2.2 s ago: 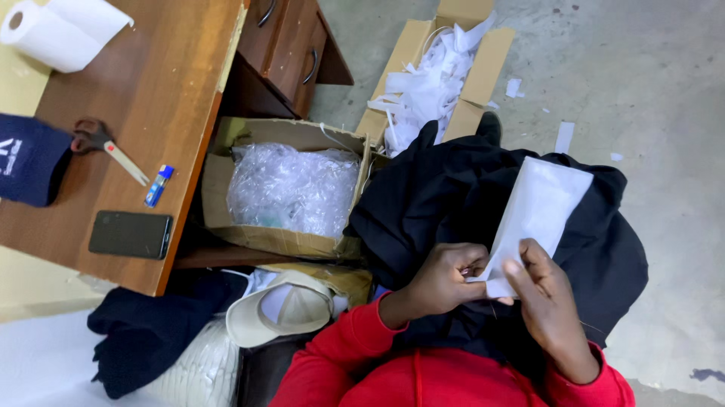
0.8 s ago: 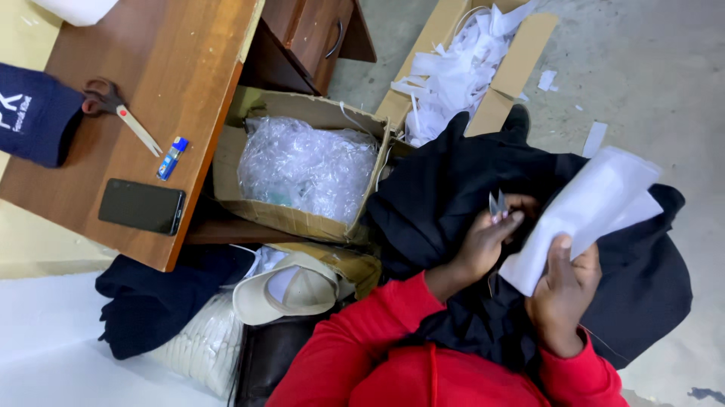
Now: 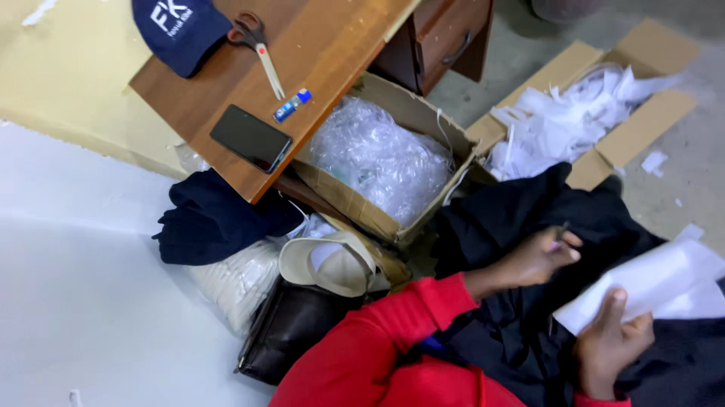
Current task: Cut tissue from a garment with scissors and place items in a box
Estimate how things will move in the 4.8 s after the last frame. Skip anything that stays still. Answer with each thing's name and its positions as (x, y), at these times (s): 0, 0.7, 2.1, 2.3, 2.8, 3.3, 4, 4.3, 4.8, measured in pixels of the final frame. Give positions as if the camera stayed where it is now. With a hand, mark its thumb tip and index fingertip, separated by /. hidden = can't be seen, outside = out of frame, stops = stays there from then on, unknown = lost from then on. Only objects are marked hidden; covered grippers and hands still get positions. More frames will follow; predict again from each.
large scissors with black and red handles: (262, 51) (262, 51) (369, 65) (560, 324) (614, 345) (557, 309) (504, 329) (543, 320) (556, 317)
pink thread snips: (561, 235) (336, 59) hidden (336, 81) stops
white backing tissue: (646, 285) (641, 274) (658, 293) (665, 300) (719, 316) (684, 305) (716, 307) (704, 310) (688, 316)
black embroidered garment: (544, 288) (543, 269) (563, 284) (599, 277) (617, 297) (602, 291) (614, 287) (622, 274) (610, 270)
left hand: (577, 254)/(579, 245) (320, 64)/(316, 33) (357, 65)/(356, 66) (585, 327)/(591, 321) (570, 379)/(562, 344) (524, 349)/(531, 334) (464, 357)/(454, 340) (506, 350)/(494, 336) (517, 344)/(503, 330)
right hand: (625, 292)/(612, 311) (614, 278)/(611, 275) (651, 303)/(623, 304) (675, 352)/(625, 314) (681, 318)/(685, 327) (592, 317)/(599, 326) (651, 321)/(648, 303) (632, 323)/(627, 302) (603, 328)/(622, 381)

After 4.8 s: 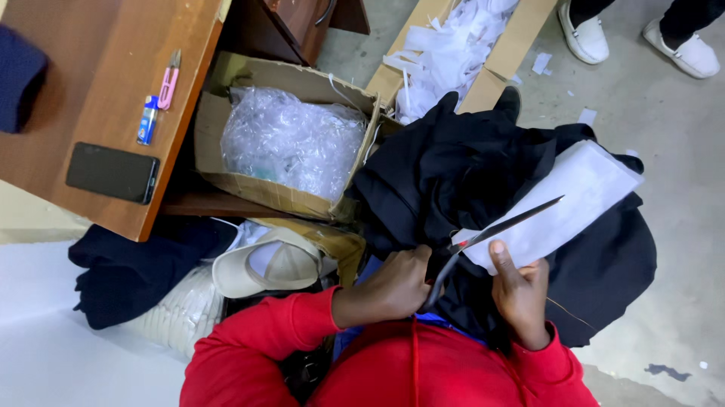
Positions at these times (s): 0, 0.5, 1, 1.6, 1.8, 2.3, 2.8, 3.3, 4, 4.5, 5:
large scissors with black and red handles: (462, 245) (468, 238) (472, 236) (473, 231) (477, 226) (476, 213) (495, 150) (395, 128) (443, 190) (465, 226) (454, 241)
white backing tissue: (555, 206) (558, 212) (554, 218) (545, 227) (540, 226) (519, 222) (509, 211) (466, 224) (493, 220) (533, 241) (545, 243)
black embroidered garment: (487, 187) (496, 190) (497, 191) (494, 192) (494, 189) (482, 184) (454, 252) (497, 194) (483, 238) (496, 218) (507, 211)
left hand: (436, 283)/(423, 274) (434, 275)/(431, 259) (437, 274)/(432, 260) (443, 272)/(445, 246) (446, 266)/(437, 248) (447, 255)/(435, 243) (478, 176)/(464, 140) (431, 137)/(430, 140) (432, 196)/(423, 184) (452, 260)/(462, 232) (442, 275)/(445, 271)
right hand: (495, 242)/(521, 283) (498, 243)/(492, 228) (489, 246)/(486, 231) (475, 250)/(477, 231) (474, 251)/(474, 234) (472, 250)/(472, 264) (467, 252)/(459, 244) (482, 287)/(494, 297) (482, 313)/(483, 328) (439, 271)/(446, 270) (509, 250)/(492, 269)

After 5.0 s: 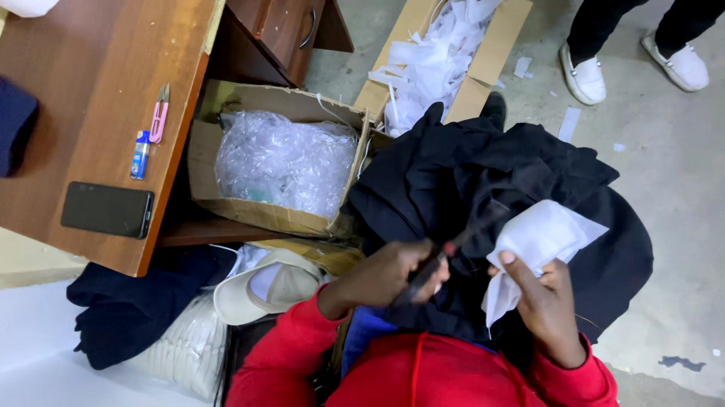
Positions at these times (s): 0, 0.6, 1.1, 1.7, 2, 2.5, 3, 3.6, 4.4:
large scissors with black and red handles: (449, 249) (409, 278) (436, 263) (429, 268) (424, 271) (420, 279) (429, 276) (440, 276) (459, 273)
white backing tissue: (538, 243) (533, 241) (519, 253) (511, 272) (511, 290) (539, 269) (528, 274) (519, 283) (502, 294)
black embroidered garment: (498, 215) (492, 205) (489, 211) (489, 217) (494, 220) (495, 220) (483, 224) (482, 230) (467, 227)
left hand: (440, 284)/(443, 279) (375, 315)/(375, 293) (406, 290)/(394, 280) (379, 284)/(380, 264) (369, 274)/(370, 268) (381, 308)/(379, 291) (406, 308)/(383, 290) (399, 305)/(390, 291) (422, 302)/(412, 285)
right hand: (504, 253)/(489, 273) (490, 253)/(480, 270) (472, 264)/(474, 259) (512, 276)/(481, 269) (509, 305)/(520, 268) (520, 271)/(523, 284) (505, 279)/(509, 272) (493, 290)/(503, 282) (470, 302)/(476, 302)

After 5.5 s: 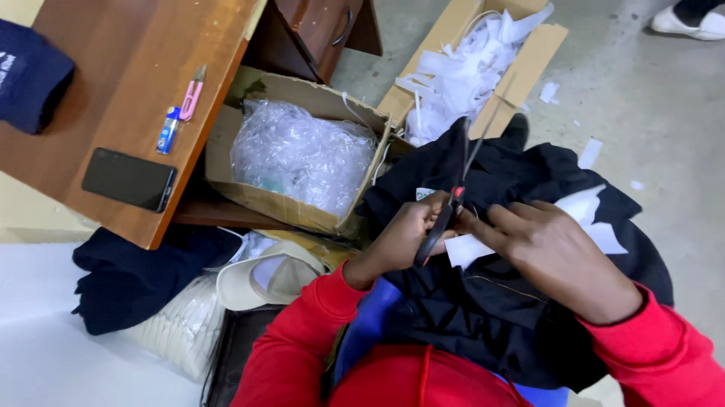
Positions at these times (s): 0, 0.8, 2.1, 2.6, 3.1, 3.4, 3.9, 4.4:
large scissors with black and red handles: (458, 192) (468, 203) (462, 250) (448, 186) (265, 138) (188, 174) (240, 114) (322, 194)
white backing tissue: (566, 223) (552, 312) (503, 283) (496, 279) (560, 281) (558, 277) (514, 291) (492, 217)
black embroidered garment: (476, 215) (522, 215) (525, 204) (500, 201) (337, 184) (284, 214) (281, 208) (311, 198)
left hand: (463, 238)/(464, 217) (494, 256)/(479, 245) (449, 288)/(433, 278) (476, 251)/(465, 211) (233, 168)/(227, 157) (158, 211)/(133, 203) (224, 121)/(217, 124) (323, 219)/(317, 219)
right hand: (505, 228)/(464, 211) (551, 262)/(550, 255) (505, 251)/(496, 251) (501, 247)/(497, 255) (572, 248)/(571, 251) (546, 242)/(550, 245) (489, 254)/(480, 255) (484, 155)/(480, 177)

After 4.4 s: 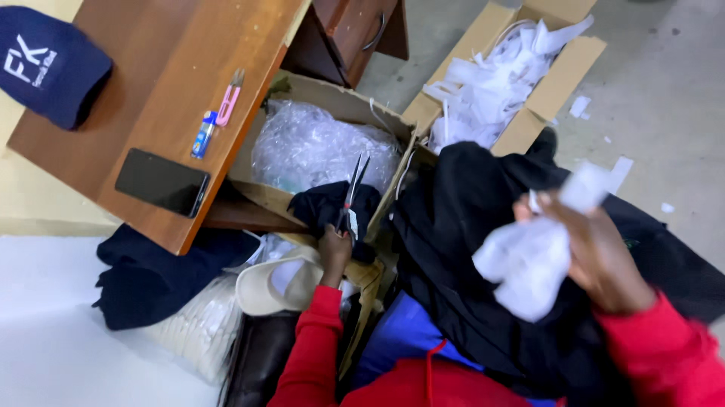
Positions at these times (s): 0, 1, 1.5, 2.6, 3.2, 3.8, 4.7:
large scissors with black and red handles: (346, 209) (479, 208) (467, 199) (580, 295) (585, 212) (511, 172) (541, 216)
white backing tissue: (532, 254) (498, 91) stops
black embroidered garment: hidden hidden (576, 212) (647, 256) (659, 255) (567, 277) (599, 272)
white backing tissue: hidden hidden hidden hidden hidden (551, 270) (571, 324)
left hand: (346, 234)/(340, 234) (482, 234)/(474, 224) (476, 231)/(470, 217) (565, 359)/(548, 344) (589, 264)/(580, 243) (541, 239)/(549, 227) (528, 296)/(539, 279)
right hand: (536, 197)/(529, 219) (550, 80)/(540, 102) (595, 184)/(594, 203) (633, 315)/(659, 295) (613, 309)/(596, 292) (579, 314)/(573, 291) (588, 293)/(583, 280)

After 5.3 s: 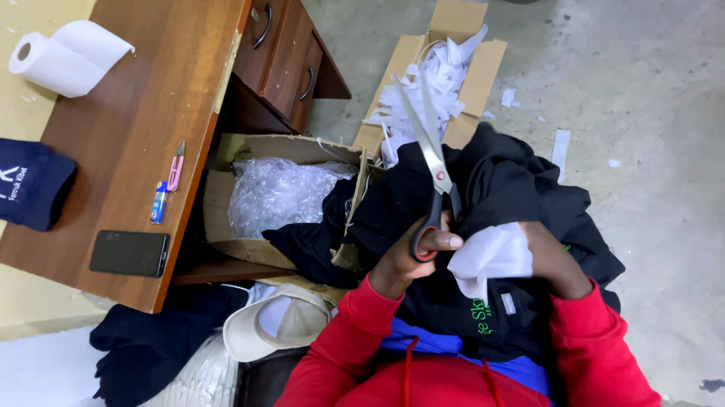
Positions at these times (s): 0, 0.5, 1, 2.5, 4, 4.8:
large scissors with black and red handles: (441, 176) (399, 168) (376, 189) (449, 123) (434, 128) (452, 168)
black embroidered garment: (498, 203) (504, 201) (488, 218) (467, 209) (490, 218) (485, 222)
white backing tissue: (491, 257) (466, 255) (532, 210) (539, 195) (536, 195) (528, 217)
left hand: (467, 244)/(482, 225) (417, 208)/(438, 197) (444, 228)/(435, 216) (494, 200)/(495, 183) (484, 180)/(473, 165) (487, 190)/(469, 171)
right hand: (490, 230)/(487, 222) (503, 238)/(507, 243) (597, 231)/(589, 233) (529, 276)/(558, 251) (527, 242)/(523, 235) (528, 260)/(516, 246)

